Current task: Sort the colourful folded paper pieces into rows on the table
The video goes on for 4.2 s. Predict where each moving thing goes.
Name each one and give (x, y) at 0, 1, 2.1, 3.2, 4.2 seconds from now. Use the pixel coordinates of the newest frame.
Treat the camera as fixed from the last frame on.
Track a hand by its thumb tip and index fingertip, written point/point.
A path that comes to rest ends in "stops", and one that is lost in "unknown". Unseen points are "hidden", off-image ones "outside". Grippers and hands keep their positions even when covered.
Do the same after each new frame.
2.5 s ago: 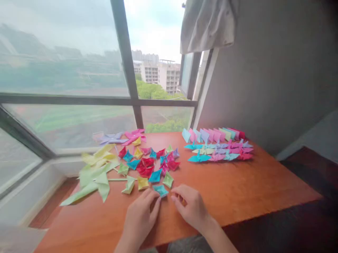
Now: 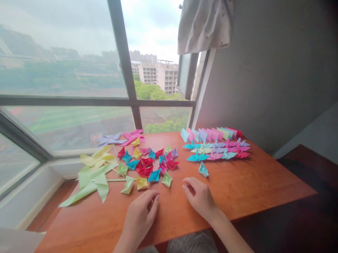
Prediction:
light green paper boat: (167, 180) (215, 168) stops
left hand: (158, 198)/(160, 198) (158, 199)/(160, 201) (159, 198)/(160, 200) (159, 199)/(160, 200) (135, 191)/(133, 186)
right hand: (186, 186)/(183, 184) (221, 174)/(219, 173) (219, 175)/(217, 173) (219, 175)/(216, 174) (222, 175)/(220, 173)

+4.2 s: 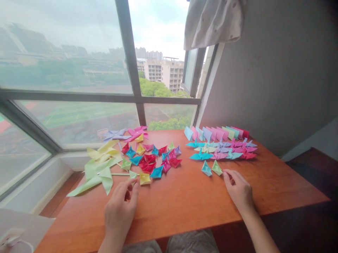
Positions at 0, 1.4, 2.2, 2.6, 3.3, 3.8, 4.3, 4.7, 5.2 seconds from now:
light green paper boat: (133, 176) (165, 183) (172, 189) (183, 197) (228, 167) stops
yellow paper boat: (145, 179) (145, 179) (145, 179) (145, 179) (145, 179) (145, 179) (145, 179) (144, 177) (162, 201)
left hand: (137, 186)/(136, 181) (173, 204)/(179, 195) (165, 198)/(170, 197) (169, 199)/(176, 193) (170, 200)/(174, 201) (170, 200)/(174, 201) (163, 193)/(167, 191) (149, 186)/(150, 186) (157, 208)/(161, 209)
right hand: (226, 174)/(223, 172) (211, 195)/(207, 195) (187, 196)/(182, 188) (194, 200)/(190, 203) (233, 172)/(231, 171) (233, 173)/(231, 171) (237, 173)/(235, 171) (226, 183)/(224, 182) (184, 200)/(179, 200)

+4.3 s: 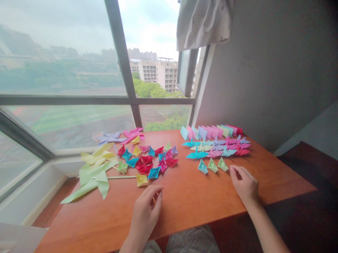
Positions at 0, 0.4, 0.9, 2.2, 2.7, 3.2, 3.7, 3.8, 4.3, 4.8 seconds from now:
yellow paper boat: (142, 180) (141, 179) (159, 203) (194, 184) (235, 165) stops
left hand: (160, 194)/(164, 192) (146, 188)/(147, 188) (154, 209)/(158, 210) (161, 202)/(164, 200) (162, 202)/(165, 200) (162, 202)/(165, 200) (163, 202)/(165, 201) (162, 202)/(166, 201) (162, 202)/(166, 201) (149, 180)/(149, 176)
right hand: (232, 170)/(230, 168) (222, 180)/(219, 179) (181, 200)/(177, 200) (206, 192)/(201, 192) (243, 171)/(240, 169) stops

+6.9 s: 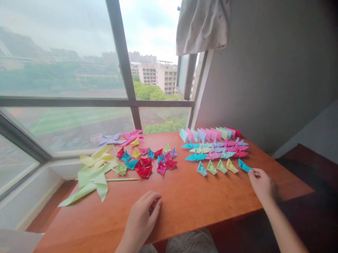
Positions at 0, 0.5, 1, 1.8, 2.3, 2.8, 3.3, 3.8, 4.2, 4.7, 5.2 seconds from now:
red paper boat: (145, 172) (145, 172) (145, 172) (145, 172) (147, 172) (159, 183) (178, 195) (245, 164) (249, 165) stops
left hand: (160, 201)/(163, 202) (160, 201)/(163, 201) (160, 201)/(162, 201) (158, 196)/(160, 195) (140, 177)/(142, 175) (151, 189)/(153, 189) (169, 200)/(174, 200) (164, 201)/(168, 201) stops
right hand: (251, 172)/(251, 172) (246, 174)/(245, 174) (245, 173)/(247, 170) (242, 173)/(242, 169) (199, 191)/(194, 188) (198, 191)/(193, 188) (186, 198)/(183, 198) (253, 169)/(253, 168) stops

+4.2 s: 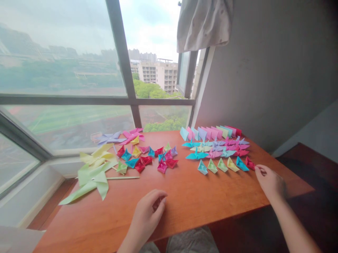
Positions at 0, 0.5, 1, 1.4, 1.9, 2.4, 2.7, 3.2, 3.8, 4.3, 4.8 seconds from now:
magenta paper boat: (162, 167) (162, 167) (162, 167) (162, 167) (164, 167) (164, 168) (163, 170) (180, 202) (186, 198) (252, 161) (258, 161)
left hand: (164, 200)/(167, 200) (164, 199)/(168, 199) (164, 199)/(168, 198) (164, 194)/(167, 192) (164, 172)/(164, 172) (164, 174)/(163, 171) (160, 174)/(160, 178) (173, 206)/(174, 211) (173, 198)/(178, 192) (166, 196)/(171, 194) (166, 196)/(170, 194)
right hand: (256, 169)/(256, 168) (255, 168)/(255, 166) (255, 168)/(255, 166) (255, 169)/(255, 166) (207, 186)/(202, 181) (207, 186)/(203, 181) (206, 186)/(202, 181) (190, 195)/(185, 188) (195, 205)/(195, 208) (261, 168)/(260, 167) (264, 166)/(262, 165)

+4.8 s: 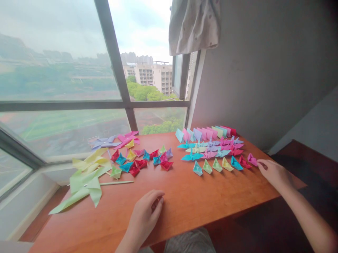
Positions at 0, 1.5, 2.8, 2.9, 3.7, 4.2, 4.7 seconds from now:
red paper boat: (134, 170) (135, 172) (176, 195) (177, 196) (212, 177) (243, 174) (266, 165)
left hand: (160, 200)/(165, 198) (138, 177)/(138, 173) (166, 197)/(172, 198) (167, 197)/(173, 198) (164, 198)/(169, 192) stops
right hand: (258, 165)/(257, 163) (190, 184)/(185, 181) (185, 194)/(180, 191) (185, 194)/(179, 193) (223, 186)/(220, 184) (253, 182)/(252, 180) (275, 173)/(274, 172)

